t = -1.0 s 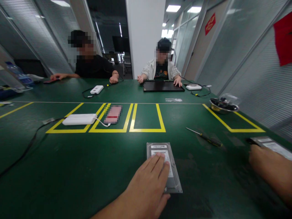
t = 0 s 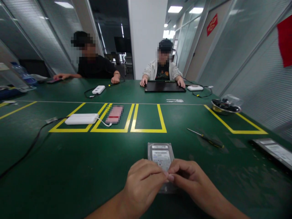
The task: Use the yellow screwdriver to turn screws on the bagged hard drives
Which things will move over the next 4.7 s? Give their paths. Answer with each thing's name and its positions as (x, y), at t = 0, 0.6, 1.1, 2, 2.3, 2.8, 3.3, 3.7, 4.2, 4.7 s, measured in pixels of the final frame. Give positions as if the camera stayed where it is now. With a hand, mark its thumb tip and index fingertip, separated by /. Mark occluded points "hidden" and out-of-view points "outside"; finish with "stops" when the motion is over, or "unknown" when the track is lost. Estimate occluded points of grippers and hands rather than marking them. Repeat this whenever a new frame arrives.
left hand: (165, 177)/(170, 178) (158, 170)/(163, 167) (152, 167)/(154, 171) (154, 162)/(152, 165) (151, 167)/(149, 170) (146, 172)/(146, 174) (148, 174)/(147, 177) (148, 179)/(149, 182) (152, 179)/(153, 182) (153, 183)/(155, 187)
right hand: (168, 175)/(170, 182) (172, 185)/(160, 168) (163, 193)/(156, 182) (165, 186)/(158, 177) stops

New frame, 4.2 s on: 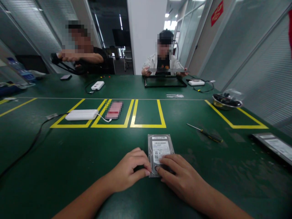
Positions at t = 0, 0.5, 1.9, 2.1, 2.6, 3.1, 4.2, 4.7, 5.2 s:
yellow and black screwdriver: (210, 136) (210, 136) (210, 136) (210, 136) (205, 133) (204, 127) hidden (151, 157) (150, 157)
left hand: (151, 171)/(152, 174) (151, 176)/(153, 179) (147, 175)/(151, 178) (148, 175)/(151, 177) (148, 176)/(150, 178) (146, 177)/(150, 179) (147, 177)/(150, 176) (148, 177)/(148, 176) (151, 177)/(149, 175)
right hand: (163, 177)/(158, 171) (163, 176)/(158, 170) (187, 145)/(188, 147) (200, 139)/(200, 136) (210, 137)/(209, 135) (206, 132)/(205, 126) (168, 164)/(165, 146) (159, 161)/(157, 147) (157, 163)/(154, 149)

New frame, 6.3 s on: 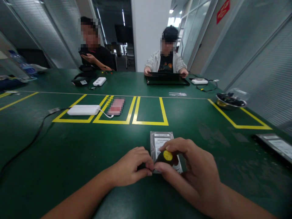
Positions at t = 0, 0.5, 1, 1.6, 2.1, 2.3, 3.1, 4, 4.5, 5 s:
yellow and black screwdriver: (164, 159) (159, 161) (161, 163) (157, 164) stops
right hand: (159, 164)/(166, 156) (163, 168)/(159, 162) (160, 173)/(163, 164) (165, 169)/(152, 161) (162, 169)/(154, 159) (167, 168)/(154, 158) (162, 169)/(153, 160) (161, 171)/(154, 160) (159, 174)/(155, 164) (159, 174)/(155, 163)

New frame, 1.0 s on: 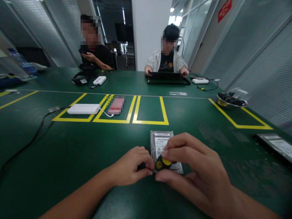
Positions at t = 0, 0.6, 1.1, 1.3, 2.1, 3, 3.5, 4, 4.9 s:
yellow and black screwdriver: (162, 162) (158, 164) (159, 165) (159, 164) (158, 165) stops
right hand: (161, 173)/(164, 163) (166, 169)/(152, 161) (162, 169)/(155, 159) (167, 168)/(154, 158) (162, 169)/(153, 160) (161, 171)/(154, 160) (159, 174)/(155, 163) (159, 174)/(155, 163) (160, 175)/(155, 166)

